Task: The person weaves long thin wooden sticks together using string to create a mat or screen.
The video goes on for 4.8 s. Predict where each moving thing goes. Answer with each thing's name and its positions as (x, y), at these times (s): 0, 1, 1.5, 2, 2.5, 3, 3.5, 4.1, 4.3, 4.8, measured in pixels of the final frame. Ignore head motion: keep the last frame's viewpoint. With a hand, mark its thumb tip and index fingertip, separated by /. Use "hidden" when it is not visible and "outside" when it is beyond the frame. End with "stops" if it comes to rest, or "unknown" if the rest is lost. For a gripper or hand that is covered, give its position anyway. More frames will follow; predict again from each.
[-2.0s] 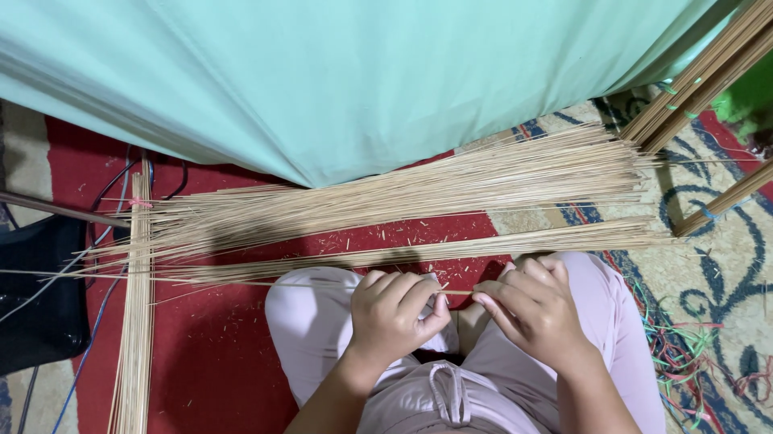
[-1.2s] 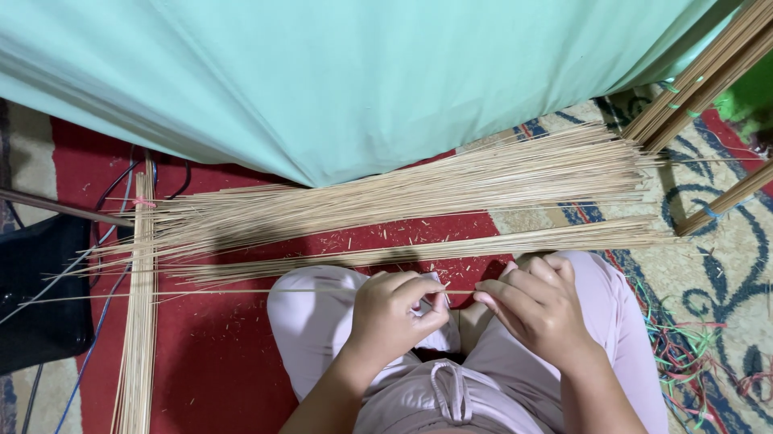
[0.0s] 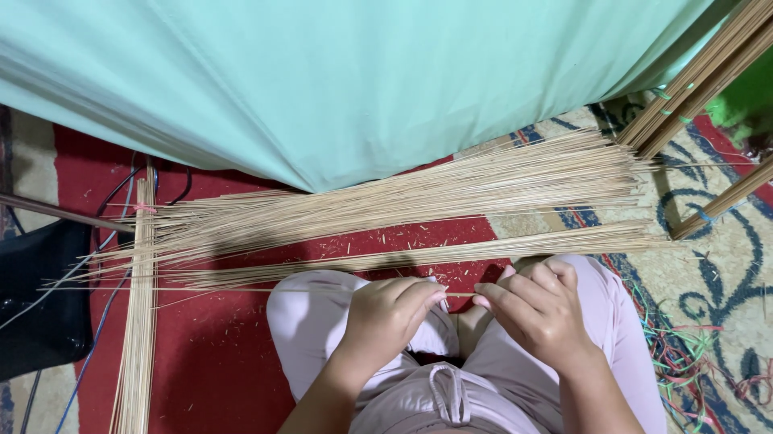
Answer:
long thin wooden stick: (296, 291) (288, 288) (296, 286) (291, 286) (295, 295) (295, 289) (280, 293) (281, 299) (285, 300) (282, 294)
left hand: (441, 295)/(439, 290) (431, 300)/(438, 295) (449, 302)/(442, 289) (426, 287)/(425, 286) (427, 301)/(435, 298) (445, 299)/(439, 295) (441, 297)/(435, 294) (427, 301)/(424, 302) (431, 303)/(421, 312) (421, 307)/(425, 308)

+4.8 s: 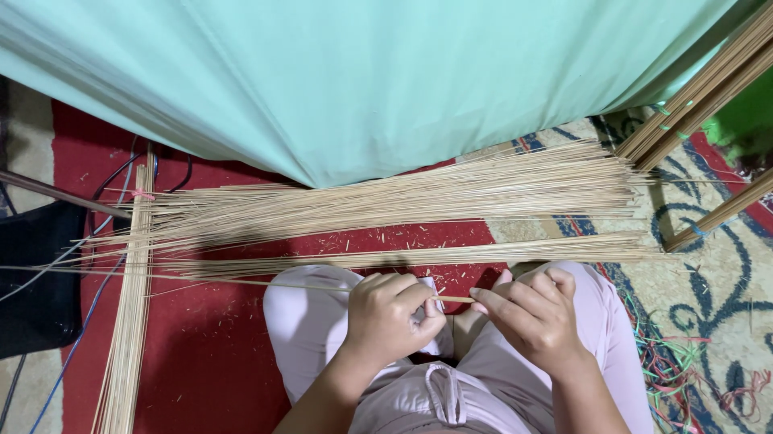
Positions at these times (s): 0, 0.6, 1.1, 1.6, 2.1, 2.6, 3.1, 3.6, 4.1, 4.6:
long thin wooden stick: (285, 285) (285, 287) (284, 290) (282, 273) (298, 269) (416, 278) (427, 261) (451, 259) (484, 293) (489, 295)
left hand: (422, 304)/(427, 305) (426, 299)/(428, 304) (414, 303)/(429, 297) (383, 278)/(374, 278) (376, 270)/(371, 265) (439, 278)/(416, 282) (399, 254)/(381, 263) (323, 258)/(317, 267) (406, 293)/(397, 286) (399, 292)/(386, 291)
right hand: (484, 302)/(474, 291) (480, 302)/(475, 292) (480, 301)/(477, 292) (527, 284)/(525, 279) (524, 280)/(519, 271) (491, 280)/(477, 271) (513, 264)/(505, 259) (601, 268)/(594, 264) (524, 291)/(511, 285) (525, 293)/(515, 290)

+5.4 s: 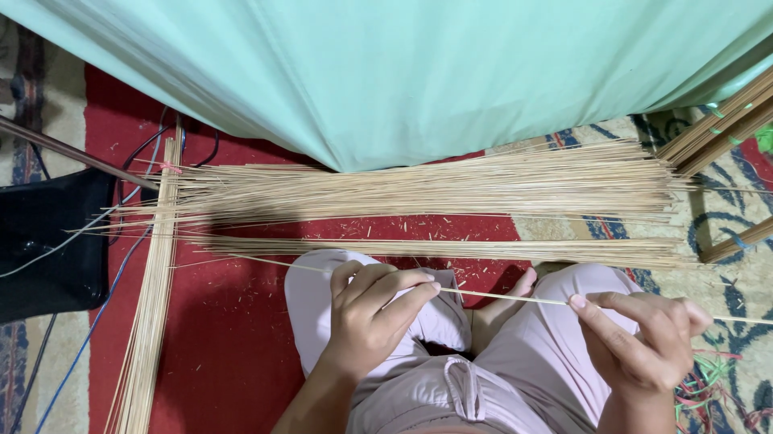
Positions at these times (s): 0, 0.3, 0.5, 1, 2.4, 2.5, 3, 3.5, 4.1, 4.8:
long thin wooden stick: (531, 300) (544, 302) (552, 307) (548, 310) (571, 291) (576, 290) (577, 284) (568, 307) (566, 303) (499, 244)
left hand: (416, 278)/(437, 288) (455, 293)/(441, 283) (435, 285)/(438, 292) (437, 292)/(430, 297) (407, 277)/(406, 277) (389, 279)/(388, 276) (346, 279)/(345, 274) (379, 286)/(361, 283) (390, 287)/(368, 295) (380, 239)/(379, 239)
right hand: (591, 300)/(575, 303) (592, 307)/(573, 307) (597, 311)/(572, 314) (591, 313)/(564, 314) (601, 288)/(595, 294) (610, 290)/(608, 294) (621, 284)/(624, 283) (603, 298)/(589, 303) (517, 302)/(503, 290) (514, 248)/(510, 239)

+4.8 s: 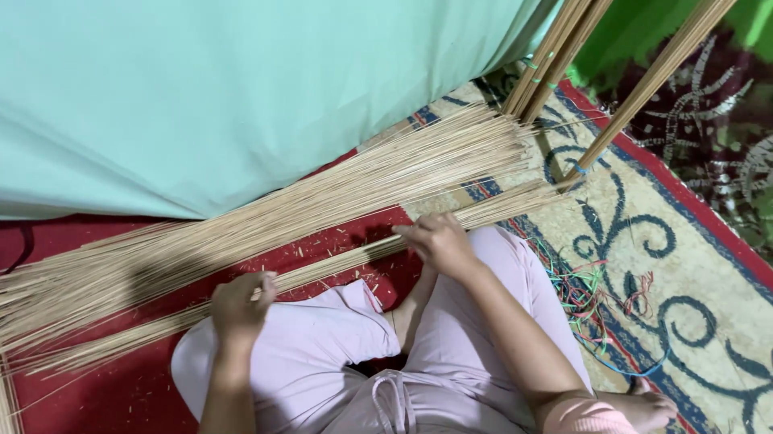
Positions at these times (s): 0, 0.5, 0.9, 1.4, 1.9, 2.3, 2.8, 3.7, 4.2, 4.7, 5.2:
long thin wooden stick: (393, 242) (356, 250) hidden hidden hidden hidden hidden hidden hidden hidden hidden
long thin wooden stick: hidden hidden hidden hidden (316, 240) (210, 299) (167, 372) (151, 402) (143, 415) (140, 411) (143, 404)
left hand: (272, 280)/(272, 280) (282, 280)/(281, 272) (290, 257)/(288, 252) (293, 241)/(288, 237) (323, 245)/(316, 241) (252, 296)/(252, 291) (267, 331)/(255, 331) (311, 334)/(302, 334) (333, 335)/(330, 332) (332, 331)/(334, 335) (334, 325)/(334, 328)
right hand: (407, 242)/(400, 235) (416, 231)/(410, 228) (408, 211)/(408, 207) (398, 203)/(396, 199) (376, 220)/(370, 218) (394, 238)/(397, 230) (426, 261)/(423, 255) (421, 297)/(419, 291) (413, 304)/(420, 293) (408, 314)/(407, 310) (411, 294)/(411, 269)

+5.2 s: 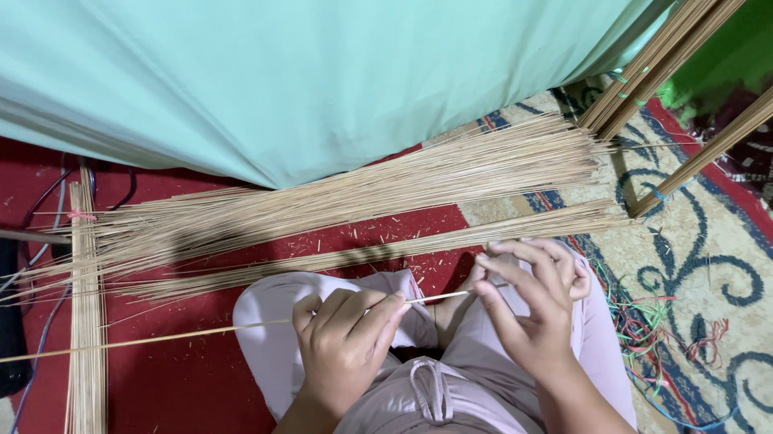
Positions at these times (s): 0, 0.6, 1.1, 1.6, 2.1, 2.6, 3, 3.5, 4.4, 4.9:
long thin wooden stick: (236, 328) (235, 319) (238, 320) (241, 323) (248, 327) (271, 319) (268, 323) (273, 312) (269, 301) (276, 308)
left hand: (399, 298)/(401, 300) (406, 294)/(403, 299) (417, 301)/(412, 305) (414, 296)/(408, 303) (396, 294)/(396, 297) (380, 294)/(380, 303) (421, 302)/(414, 298) (380, 291)/(379, 303) (388, 285)/(387, 290) (392, 289)/(387, 296)
right hand: (476, 283)/(480, 259) (485, 276)/(483, 274) (444, 303)/(436, 300) (466, 301)/(458, 284) (561, 254)/(541, 249) (520, 280)/(507, 270) (477, 297)/(462, 288) (514, 280)/(513, 266) (482, 285)/(480, 275) (538, 268)/(537, 266)

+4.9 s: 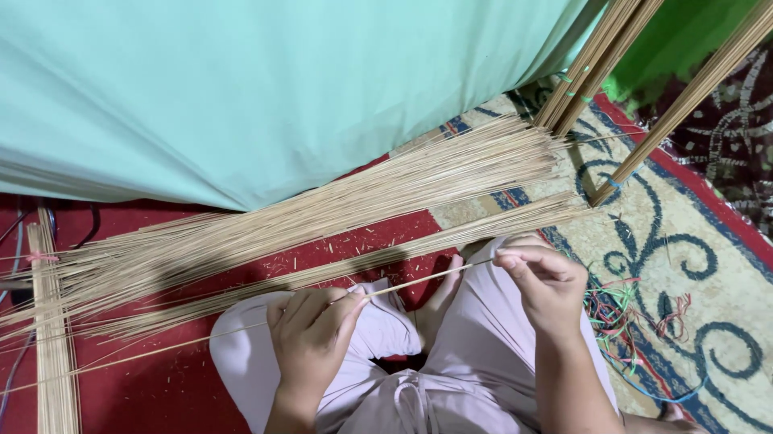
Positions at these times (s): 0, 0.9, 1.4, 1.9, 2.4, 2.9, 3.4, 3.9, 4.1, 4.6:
long thin wooden stick: (248, 327) (212, 314) (189, 336) (215, 332) (220, 325) (237, 300) (292, 290) (340, 282) (350, 278) (407, 265)
left hand: (365, 295)/(360, 303) (355, 283)/(350, 287) (357, 279)/(355, 286) (337, 285)/(338, 284) (386, 281)/(387, 281) (381, 284)/(381, 282) (300, 287)/(301, 283) (321, 287)/(327, 284) (284, 296)/(283, 289) (225, 313)/(226, 308)
right hand: (503, 260)/(502, 258) (446, 245)/(444, 241) (416, 260)/(422, 261) (476, 227)/(470, 209) (417, 276)/(406, 272) (431, 278)/(422, 272) (565, 232)/(563, 232) (509, 251)/(499, 247) (561, 240)/(558, 234) (598, 240)/(591, 235)

